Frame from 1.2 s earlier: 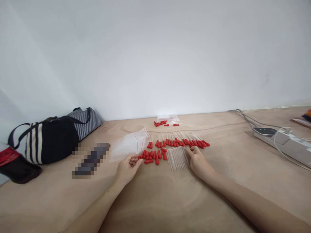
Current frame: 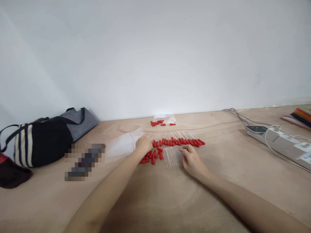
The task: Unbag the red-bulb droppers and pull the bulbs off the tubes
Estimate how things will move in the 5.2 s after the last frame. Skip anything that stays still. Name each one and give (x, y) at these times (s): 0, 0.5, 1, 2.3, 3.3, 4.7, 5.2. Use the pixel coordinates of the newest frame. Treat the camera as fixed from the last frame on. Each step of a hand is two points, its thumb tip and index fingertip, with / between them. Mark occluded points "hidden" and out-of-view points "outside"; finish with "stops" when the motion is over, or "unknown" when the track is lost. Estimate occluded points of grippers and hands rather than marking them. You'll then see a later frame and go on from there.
red rubber bulb: hidden (156, 152) (164, 167) (145, 152) hidden hidden hidden
clear glass dropper tube: hidden (165, 149) (170, 167) (178, 154) hidden hidden hidden
red rubber bulb: (147, 145) (147, 145) (147, 145) (147, 145) (145, 140) (150, 153) (143, 147)
clear glass dropper tube: hidden (149, 137) (149, 137) (149, 137) (149, 133) (181, 149) (179, 154)
left hand: (150, 143)/(148, 143) (154, 153)/(154, 155) (165, 166)/(164, 168) (148, 154)/(149, 152) (145, 142)/(143, 143) (149, 155)/(152, 153) (147, 148)/(146, 149)
right hand: (184, 156)/(177, 151) (178, 158)/(174, 152) (177, 165)/(170, 165) (183, 157)/(173, 150) (182, 151)/(178, 149) (187, 154)/(181, 149) (183, 154)/(176, 150)

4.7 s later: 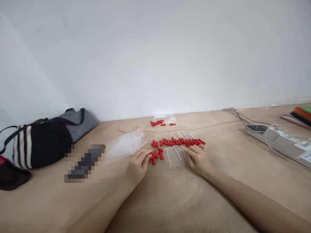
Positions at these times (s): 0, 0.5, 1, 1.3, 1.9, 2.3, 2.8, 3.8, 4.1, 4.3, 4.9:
red rubber bulb: (150, 154) (143, 148) hidden hidden hidden hidden hidden hidden hidden hidden hidden
red rubber bulb: (153, 143) (153, 143) (153, 143) (155, 145) (159, 150) (167, 163) (167, 167) (143, 151) hidden hidden hidden
clear glass dropper tube: (155, 136) (155, 136) (155, 136) (159, 139) (169, 148) (172, 163) (172, 167) (180, 154) hidden hidden hidden
red rubber bulb: hidden hidden hidden hidden hidden hidden hidden hidden hidden (143, 170) (122, 165)
left hand: (149, 156)/(153, 153) (147, 149)/(146, 149) (151, 144)/(149, 146) (155, 141)/(150, 144) (157, 154)/(155, 156) (168, 163)/(167, 163) (164, 165)/(163, 169) (148, 150)/(147, 150) (154, 144)/(152, 144) (155, 143)/(153, 144) (149, 145)/(150, 141)
right hand: (188, 154)/(181, 150) (184, 154)/(177, 150) (179, 156)/(175, 155) (183, 152)/(179, 155) (178, 156)/(176, 149) (177, 161)/(171, 161) (181, 164)/(174, 164) (183, 157)/(177, 156) (181, 155)/(177, 155) (183, 152)/(179, 151) (181, 154)/(177, 148)

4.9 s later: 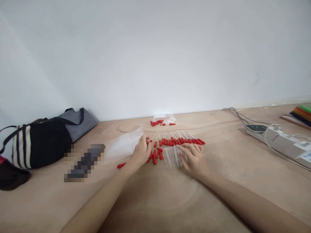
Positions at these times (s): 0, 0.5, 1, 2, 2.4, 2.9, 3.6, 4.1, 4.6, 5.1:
red rubber bulb: (150, 141) (166, 165) (151, 164) hidden hidden hidden hidden hidden hidden hidden
clear glass dropper tube: hidden (171, 164) (184, 160) (184, 154) hidden hidden hidden hidden hidden hidden
red rubber bulb: (121, 166) (121, 166) (125, 173) (125, 172) (132, 149) (142, 142) hidden hidden hidden hidden
red rubber bulb: (155, 144) (155, 144) (155, 144) (155, 144) (155, 144) (155, 144) (159, 149) (168, 162) (158, 161) (131, 154)
clear glass dropper tube: (156, 137) (156, 137) (156, 137) (156, 137) (156, 137) (156, 137) (169, 148) (173, 162) (182, 156) (189, 150)
left hand: (149, 144)/(149, 141) (167, 166)/(169, 165) (154, 164)/(155, 166) (131, 171)/(132, 167) (136, 150)/(136, 149) (147, 142)/(146, 144) (157, 151)/(157, 152) (168, 163)/(169, 163) (157, 161)/(160, 161) (133, 155)/(131, 155)
right hand: (181, 154)/(177, 148) (178, 163)/(171, 162) (186, 161)/(180, 160) (184, 154)/(180, 154) (182, 155)/(180, 155) (184, 152)/(181, 152) (181, 154)/(178, 146) (176, 160)/(172, 160) (186, 156)/(181, 155) (195, 151)/(190, 152)

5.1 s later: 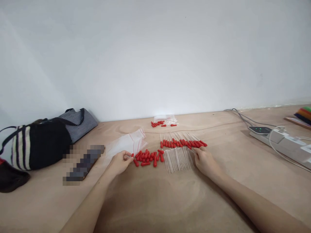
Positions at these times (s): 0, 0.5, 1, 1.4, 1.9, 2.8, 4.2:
red rubber bulb: hidden hidden hidden (188, 142) (185, 151) (167, 158) (142, 150)
clear glass dropper tube: hidden hidden hidden hidden (177, 145) (174, 154) (192, 151)
left hand: (133, 157)/(132, 156) (132, 155)/(131, 160) (133, 156)/(132, 159) (135, 159)/(133, 161) (130, 154)/(128, 160) (167, 161)/(167, 164) (143, 153)/(145, 148)
right hand: (197, 153)/(192, 154) (191, 153)/(188, 152) (183, 140)/(188, 144) (187, 140)/(188, 143) (187, 153)/(187, 155) (180, 159)/(174, 156) (198, 158)/(189, 150)

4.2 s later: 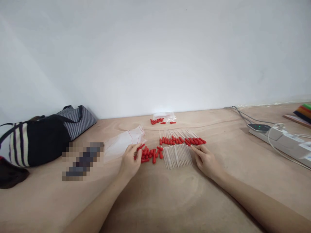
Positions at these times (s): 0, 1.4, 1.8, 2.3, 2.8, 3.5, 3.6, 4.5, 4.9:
clear glass dropper tube: (190, 148) (189, 155) hidden hidden hidden hidden hidden hidden hidden
red rubber bulb: (160, 141) (161, 140) (156, 143) (165, 157) (156, 161) (140, 137) hidden hidden hidden
clear glass dropper tube: (160, 134) (161, 133) (162, 136) (171, 157) (181, 155) (192, 152) hidden hidden hidden
red rubber bulb: hidden hidden hidden (160, 140) (160, 140) (160, 140) (160, 140) (164, 158) (167, 165)
clear glass dropper tube: hidden hidden hidden (162, 132) (162, 132) (162, 132) (162, 132) (171, 157) (172, 164)
left hand: (142, 150)/(144, 144) (159, 140)/(157, 143) (154, 145)/(155, 148) (167, 159)/(167, 158) (160, 159)/(160, 162) (147, 138)/(145, 141) (157, 137)/(154, 140) (164, 158)/(162, 160) (167, 164)/(166, 165)
right hand: (197, 154)/(188, 147) (190, 153)/(187, 153) (184, 147)/(180, 142) (176, 156)/(170, 155) (184, 156)/(180, 156) (196, 151)/(194, 155) (193, 151)/(191, 153) (178, 158)/(171, 153) (178, 163)/(172, 163)

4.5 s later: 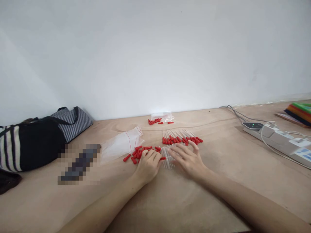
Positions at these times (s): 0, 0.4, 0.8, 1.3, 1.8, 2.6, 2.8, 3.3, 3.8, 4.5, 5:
red rubber bulb: (162, 159) (165, 165) (167, 163) (141, 142) (134, 144) hidden hidden hidden hidden hidden hidden
clear glass dropper tube: (169, 157) (170, 164) (172, 163) (189, 151) (191, 151) hidden hidden hidden hidden hidden hidden
red rubber bulb: hidden hidden (163, 140) (163, 140) (163, 140) (158, 136) (157, 135) (165, 165) (164, 168) (141, 138) (139, 140)
clear glass dropper tube: hidden hidden hidden hidden (163, 133) (165, 145) (166, 150) (169, 164) (168, 168) (167, 146) (165, 152)
left hand: (162, 158)/(160, 160) (165, 164)/(164, 165) (161, 164)/(164, 165) (142, 143)/(143, 143) (141, 141)/(138, 146) unknown
right hand: (176, 158)/(169, 153) (176, 163)/(170, 163) (176, 162)/(172, 163) (191, 148)/(191, 154) (196, 151)/(188, 149) (194, 148)/(189, 148) (192, 146)/(188, 146) (173, 163)/(165, 159) (177, 164)/(173, 164) (171, 147)/(168, 144) (168, 148)/(168, 144)

